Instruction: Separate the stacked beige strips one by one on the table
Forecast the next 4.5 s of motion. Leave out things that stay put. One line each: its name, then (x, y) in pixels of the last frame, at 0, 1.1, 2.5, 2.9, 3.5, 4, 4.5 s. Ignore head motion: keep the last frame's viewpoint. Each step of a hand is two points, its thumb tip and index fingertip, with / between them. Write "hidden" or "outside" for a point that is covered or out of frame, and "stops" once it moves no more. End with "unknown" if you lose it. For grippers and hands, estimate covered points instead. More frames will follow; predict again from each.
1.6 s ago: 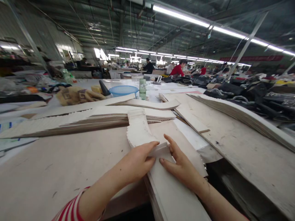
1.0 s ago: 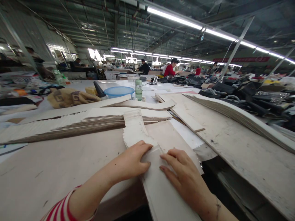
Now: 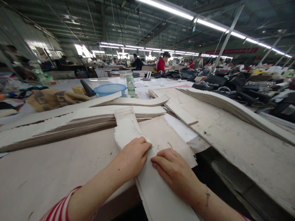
bunch of beige strips with folded ends: (158, 190) (161, 189) (161, 192) (159, 196) (154, 199) stops
left hand: (148, 151)/(153, 151) (139, 159)/(142, 153) (136, 169)/(138, 161) (134, 170)/(138, 159) (122, 158)/(128, 152) (128, 154)/(134, 151) (134, 149)/(132, 150)
right hand: (156, 164)/(151, 163) (151, 160)/(146, 146) (145, 164)/(136, 158) (147, 164)/(138, 159) (142, 167)/(136, 158) (143, 172)/(137, 160) (143, 173)/(138, 160)

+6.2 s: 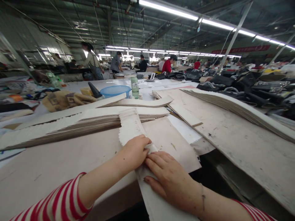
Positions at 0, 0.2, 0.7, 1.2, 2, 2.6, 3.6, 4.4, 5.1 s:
bunch of beige strips with folded ends: (159, 200) (160, 200) (159, 200) (163, 188) (163, 189) (163, 192) (163, 193) (158, 192) (158, 193)
left hand: (146, 149)/(152, 146) (147, 149)/(151, 150) (149, 153)/(153, 151) (138, 159)/(152, 146) (135, 163)/(138, 157) (133, 166)/(140, 160) (130, 165)/(137, 160) (126, 145)/(130, 146) (130, 150)/(131, 151)
right hand: (147, 179)/(142, 163) (147, 179)/(143, 164) (152, 172)/(150, 170) (152, 159)/(143, 137) (151, 159)/(138, 155) (153, 160)/(141, 159) (149, 158)/(146, 155) (143, 161)/(139, 152) (144, 161)/(140, 151)

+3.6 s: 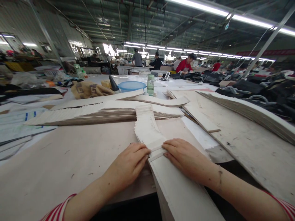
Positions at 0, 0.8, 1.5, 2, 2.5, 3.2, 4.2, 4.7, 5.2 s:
bunch of beige strips with folded ends: (179, 190) (173, 188) (173, 189) (173, 190) (173, 195) (173, 196) (174, 193) (179, 188) (179, 186)
left hand: (147, 157)/(153, 154) (144, 138)/(147, 140) (146, 143)/(147, 145) (156, 138)/(155, 138) (158, 151)/(166, 137) (159, 147)/(166, 145) (163, 152)/(169, 153) (156, 153)/(160, 139) (157, 152)/(158, 147)
right hand: (166, 154)/(162, 151) (160, 156)/(155, 147) (160, 156)/(156, 147) (161, 157)/(157, 145) (163, 169)/(159, 156) (161, 170)/(163, 159) (171, 160)/(167, 160) (166, 161)/(160, 141) (167, 161)/(159, 146)

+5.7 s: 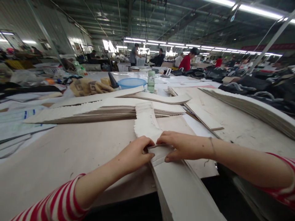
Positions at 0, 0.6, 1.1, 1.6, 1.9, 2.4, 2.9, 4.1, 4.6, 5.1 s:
bunch of beige strips with folded ends: (181, 187) (180, 186) (180, 189) (180, 190) (183, 196) (182, 186) (180, 186) (177, 176) (118, 170) hidden
left hand: (153, 155)/(155, 149) (154, 154)/(156, 154) (146, 159)/(156, 151) (139, 152)/(149, 149) (160, 168)/(157, 148) (159, 170)/(154, 144) (158, 169)/(150, 141) (179, 204)/(189, 187) (23, 129)/(37, 121) unknown
right hand: (168, 161)/(158, 147) (166, 160)/(157, 150) (165, 159)/(157, 153) (167, 159)/(161, 154) (171, 158)/(161, 152) (169, 134)/(170, 142) (169, 153)/(169, 155) (171, 136)/(165, 131) (156, 152)/(153, 153) (158, 161)/(153, 162)

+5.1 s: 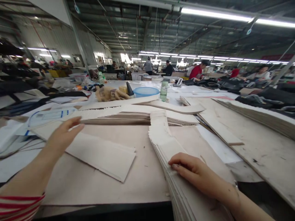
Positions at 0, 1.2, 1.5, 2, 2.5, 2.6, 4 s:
long beige strip: (189, 187) (196, 188) (197, 188) (195, 187) (192, 190) (191, 190) (191, 196)
right hand: (175, 167)/(170, 167) (192, 162)/(188, 153) (188, 164)/(183, 153) (195, 169)/(188, 160) (195, 178)/(189, 165) (194, 174)/(189, 157) (184, 166)/(179, 163)

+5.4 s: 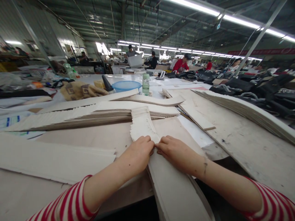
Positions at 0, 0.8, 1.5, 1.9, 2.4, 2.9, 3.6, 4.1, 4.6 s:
left hand: (152, 150)/(154, 152) (149, 155)/(149, 151) (142, 159)/(148, 156) (151, 151)/(148, 136) (151, 152)/(147, 143) (152, 149)/(149, 144) (157, 147)/(160, 144) (156, 149)/(160, 150) (148, 151)/(154, 145)
right hand: (160, 151)/(157, 150) (155, 154)/(149, 149) (157, 155)/(154, 153) (157, 149)/(158, 138) (161, 152)/(161, 150) (163, 155)/(162, 152) stops

